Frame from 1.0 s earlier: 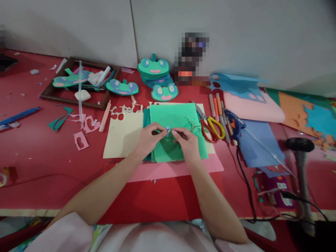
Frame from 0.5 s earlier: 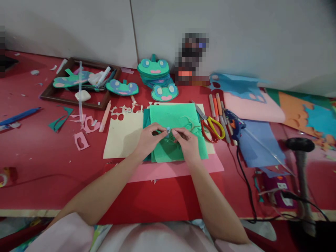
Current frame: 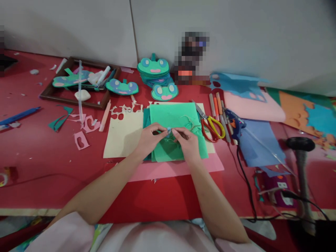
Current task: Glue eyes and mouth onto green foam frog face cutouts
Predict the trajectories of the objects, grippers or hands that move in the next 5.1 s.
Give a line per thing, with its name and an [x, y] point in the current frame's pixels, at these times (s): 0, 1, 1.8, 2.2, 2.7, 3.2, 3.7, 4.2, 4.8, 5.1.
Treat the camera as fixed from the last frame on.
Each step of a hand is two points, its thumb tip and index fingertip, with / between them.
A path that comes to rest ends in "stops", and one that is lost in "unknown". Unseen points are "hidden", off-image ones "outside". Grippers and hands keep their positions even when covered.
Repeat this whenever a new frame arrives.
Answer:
green foam frog face: [165, 92] [165, 92] [165, 92] [165, 92] [165, 92] [165, 91] [164, 110] [168, 121] [170, 129] [171, 129]
small blue foam strip: [170, 130] [170, 131] [169, 127] [168, 127] [187, 118] [187, 118] [187, 116] [192, 116] [186, 113] [182, 117]
left hand: [169, 131]/[168, 132] [168, 129]/[170, 130] [168, 129]/[167, 130] [168, 130]/[167, 130] [162, 103]/[161, 109] [157, 91]/[153, 91] [158, 107]/[153, 106] [163, 120]/[162, 118] [165, 122]/[164, 128] [168, 125]/[165, 125]
right hand: [174, 131]/[172, 130] [175, 130]/[173, 129] [170, 132]/[169, 133] [171, 132]/[169, 132] [189, 124]/[187, 123] [190, 122]/[189, 122] [193, 119]/[191, 119] [197, 120]/[195, 118] [190, 112]/[188, 108] [188, 114]/[190, 110]

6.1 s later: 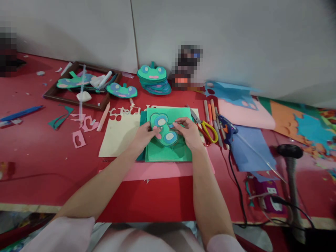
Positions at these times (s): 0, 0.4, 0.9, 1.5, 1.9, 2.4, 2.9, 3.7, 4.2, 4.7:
green foam frog face: [164, 130] [164, 130] [164, 130] [164, 130] [165, 130] [161, 127] [162, 127] [165, 123] stops
small blue foam strip: [171, 126] [171, 126] [171, 126] [173, 126] [174, 125] [174, 118] [170, 124] [176, 124] stops
left hand: [161, 128]/[159, 127] [162, 128]/[159, 128] [162, 128]/[159, 128] [162, 128]/[159, 128] [162, 128]/[158, 128] [160, 130]/[159, 127] [160, 129]/[162, 131] [153, 123]/[154, 129] [159, 125]/[154, 130] [158, 124]/[153, 131]
right hand: [175, 123]/[176, 121] [175, 124]/[176, 122] [174, 125]/[175, 121] [170, 128]/[173, 122] [170, 127]/[174, 120] [187, 117]/[180, 120] [173, 122]/[169, 124] [171, 123]/[170, 124] stops

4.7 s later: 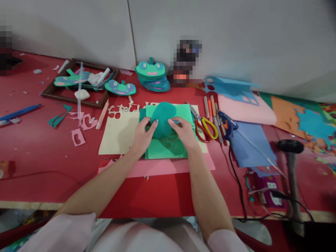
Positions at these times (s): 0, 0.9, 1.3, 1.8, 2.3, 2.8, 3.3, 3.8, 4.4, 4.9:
green foam frog face: [163, 120] [164, 122] [162, 120] [162, 121] [162, 121] [163, 122] [164, 124] [164, 124] [163, 124] [163, 127]
right hand: [168, 120]/[168, 123] [167, 121]/[169, 125] [167, 121]/[167, 124] [166, 122]/[167, 125] [166, 123]/[168, 126] [167, 121]/[169, 128] stops

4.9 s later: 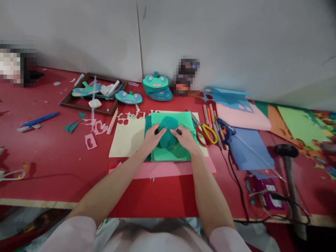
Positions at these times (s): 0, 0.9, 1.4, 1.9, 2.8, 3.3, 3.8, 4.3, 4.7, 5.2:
small blue foam strip: [177, 131] [177, 129] [178, 128] [175, 124] stops
left hand: [166, 128]/[160, 133] [163, 126]/[161, 129] [163, 126]/[160, 129] [163, 126]/[159, 128] [168, 130]/[166, 131] [167, 130]/[165, 133] [168, 131]/[165, 135] stops
right hand: [170, 130]/[174, 135] [171, 129]/[172, 132] [173, 128]/[172, 132] [174, 128]/[171, 131] [176, 126]/[174, 124] [172, 129]/[172, 126] stops

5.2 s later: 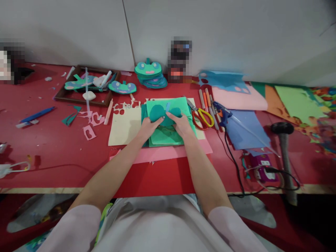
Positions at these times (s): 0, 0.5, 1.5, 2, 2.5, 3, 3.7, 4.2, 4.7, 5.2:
green foam frog face: [165, 115] [166, 116] [166, 115] [167, 115] [166, 116] [166, 115] [163, 115] [161, 116] [159, 116] [156, 114]
small blue foam strip: [168, 107] [168, 107] [168, 106] [169, 106] [168, 107] [167, 105] [164, 107] [162, 106] [161, 107] [156, 103]

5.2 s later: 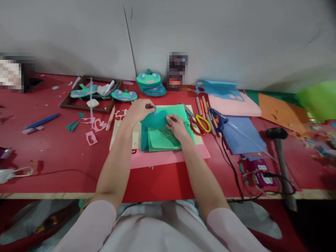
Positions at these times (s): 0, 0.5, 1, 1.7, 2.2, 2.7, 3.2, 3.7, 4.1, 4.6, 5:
green foam frog face: [155, 120] [155, 121] [157, 119] [162, 117] [162, 116] [162, 115] [172, 110] [177, 99] [170, 103] [171, 112] [174, 113]
small blue foam strip: [155, 111] [155, 109] [156, 108] [160, 107] [161, 107] [161, 106] [174, 99] [173, 91] [168, 92] [172, 101] [176, 103]
left hand: [155, 110]/[155, 110] [156, 108]/[157, 109] [155, 104]/[156, 107] [161, 110]/[158, 110] [162, 111]/[162, 103] [162, 109]/[162, 101] [163, 103]/[160, 92] [178, 109]/[179, 109] [162, 106]/[159, 109] [167, 109]/[165, 110] [169, 110]/[167, 107]
right hand: [166, 117]/[167, 118] [166, 117]/[166, 117] [166, 116]/[165, 116] [171, 115]/[171, 117] [171, 114]/[172, 116] [171, 114]/[171, 115] [181, 112]/[182, 112] [175, 117]/[175, 108] [192, 110]/[187, 109] [183, 111]/[181, 115] [185, 111]/[184, 114]

